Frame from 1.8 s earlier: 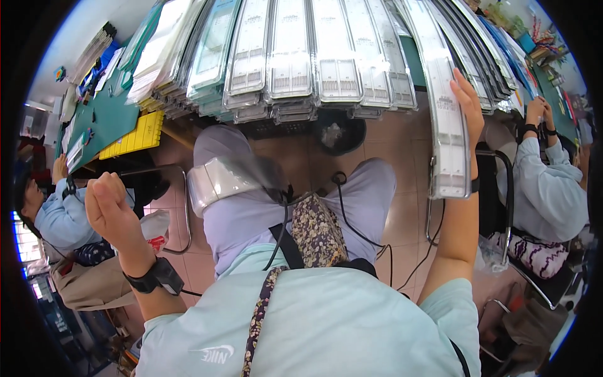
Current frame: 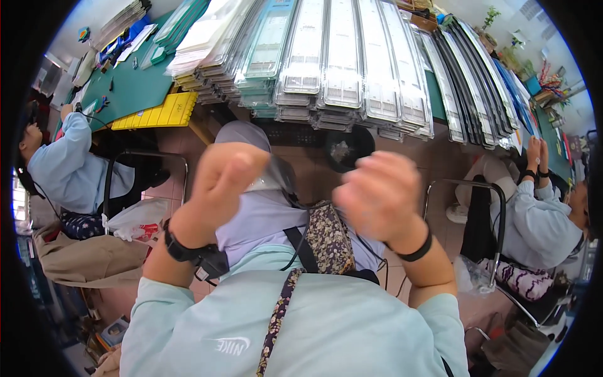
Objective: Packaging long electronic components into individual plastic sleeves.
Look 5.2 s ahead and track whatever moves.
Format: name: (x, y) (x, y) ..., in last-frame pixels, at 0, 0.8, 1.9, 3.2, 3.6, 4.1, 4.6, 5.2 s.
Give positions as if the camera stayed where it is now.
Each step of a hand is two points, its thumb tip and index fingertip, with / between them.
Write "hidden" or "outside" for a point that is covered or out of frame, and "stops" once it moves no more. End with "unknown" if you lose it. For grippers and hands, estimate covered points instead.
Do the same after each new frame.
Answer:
clear plastic sleeve: hidden hidden hidden hidden (268, 165) (301, 164) (485, 204) (375, 208)
left hand: (236, 150)/(244, 185) (296, 142)/(336, 179) (255, 192)/(245, 150) (259, 187)/(251, 147) (261, 188)/(253, 149) unknown
right hand: (357, 181)/(354, 177) (318, 210)/(318, 201) (366, 144)/(370, 142) (316, 163)/(320, 155) (279, 181)/(286, 172) (367, 171)/(371, 173) (517, 232)/(519, 228) (334, 238)/(330, 250)

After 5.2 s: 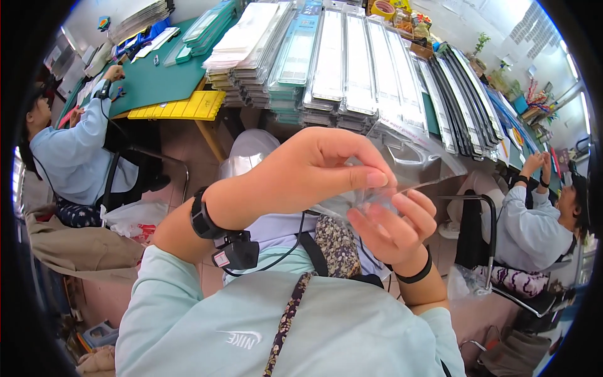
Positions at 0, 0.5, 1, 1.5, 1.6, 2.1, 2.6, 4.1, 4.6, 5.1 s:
long black-backed clear case: (464, 104) (464, 104) (464, 104) (464, 104) (464, 104) (457, 99) (482, 111) (394, 266) (451, 258) (455, 232)
clear plastic sleeve: (400, 174) (409, 208) (348, 155) (232, 133) (228, 137) (263, 176) (277, 168) (280, 161) (321, 180) (339, 211)
left hand: (375, 184)/(383, 182) (369, 208)/(360, 193) (356, 180)/(375, 128) (273, 119)/(277, 122) (271, 130)/(260, 131) (290, 174)/(279, 167) (291, 162)/(288, 158) (269, 152)/(276, 176) (321, 186)/(325, 196) (344, 230)/(340, 224)
right hand: (360, 213)/(361, 218) (377, 223)/(402, 144) (359, 165)/(378, 155) (473, 126)/(481, 127) (476, 135)/(487, 138) (464, 141)/(481, 145) (485, 159)/(506, 162) (457, 315)/(504, 258) (525, 303)/(531, 267) (549, 278)/(547, 246)

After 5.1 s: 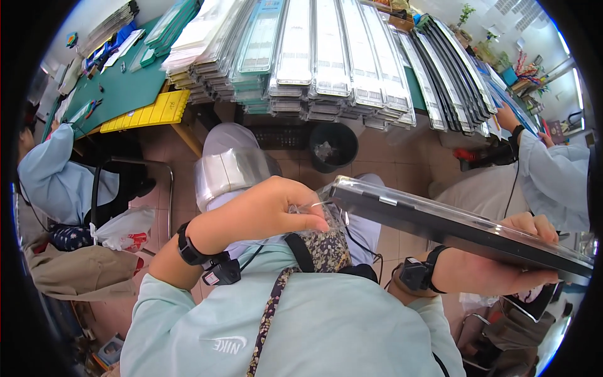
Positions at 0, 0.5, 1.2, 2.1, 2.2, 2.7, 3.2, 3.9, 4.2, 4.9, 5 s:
long black-backed clear case: (448, 229) (450, 241) (503, 238) (375, 209) (322, 232) (326, 173) (324, 170) (301, 207) (309, 243) (143, 88) (103, 108)
clear plastic sleeve: (316, 209) (302, 206) (312, 207) (352, 184) (358, 188) (296, 204) (302, 200) (332, 227) (343, 240) (131, 78) (89, 102)
left hand: (322, 230)/(319, 222) (321, 224)/(334, 199) (316, 218)/(343, 197) (358, 204)/(374, 164) (360, 208)/(380, 162) (287, 255)/(295, 190) (289, 241)/(277, 177) (333, 277)/(333, 183) (350, 296)/(349, 194) (54, 140)/(204, 71) unknown
right hand: (552, 280)/(550, 243) (543, 298)/(545, 252) (534, 285)/(548, 222) (492, 246)/(469, 134) (493, 268)/(472, 149) (563, 236)/(548, 155) (538, 249)/(527, 152) (513, 306)/(538, 238) (459, 343)/(453, 279) (262, 211)/(311, 98) (226, 215)/(234, 122)

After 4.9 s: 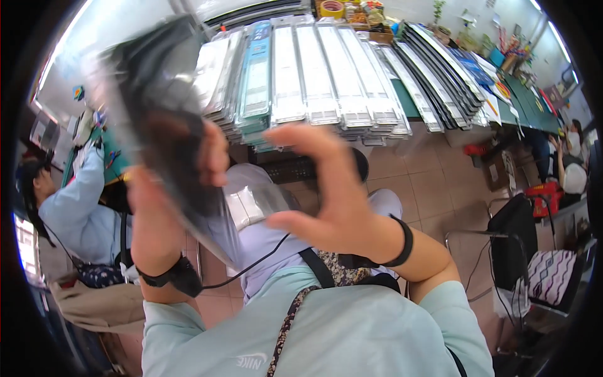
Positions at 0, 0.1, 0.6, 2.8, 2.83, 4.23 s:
long black-backed clear case: (170, 141) (143, 157) (126, 218) (77, 245) (73, 251) (122, 251)
clear plastic sleeve: (168, 139) (142, 155) (123, 213) (76, 238) (72, 244) (113, 235)
left hand: (122, 177)/(215, 128) (66, 192)/(183, 115) (47, 261)/(88, 122) unknown
right hand: (272, 225)/(293, 136) (248, 235)/(245, 162) (236, 267)/(237, 245) unknown

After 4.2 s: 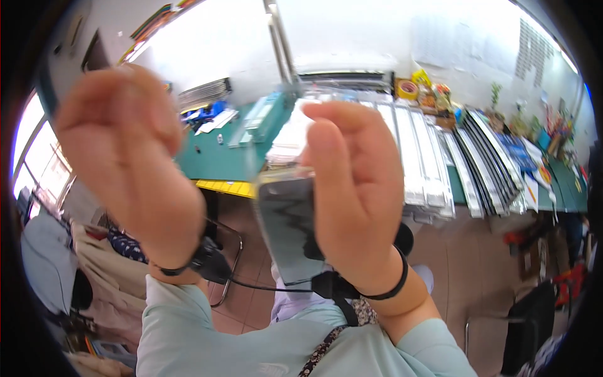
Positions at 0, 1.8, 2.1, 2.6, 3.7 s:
long black-backed clear case: (287, 221) (282, 214) (271, 212) (270, 223) (265, 240)
clear plastic sleeve: (285, 212) (280, 217) (267, 217) (265, 225) (255, 245)
left hand: (157, 96)/(154, 71) (254, 282)/(247, 272) (214, 269)/(233, 271) (232, 269)/(213, 274) (229, 329)/(244, 228)
right hand: (295, 137)/(314, 119) (388, 246)/(347, 217) (351, 264)/(326, 211) (315, 238)/(314, 214) (306, 239)/(299, 215)

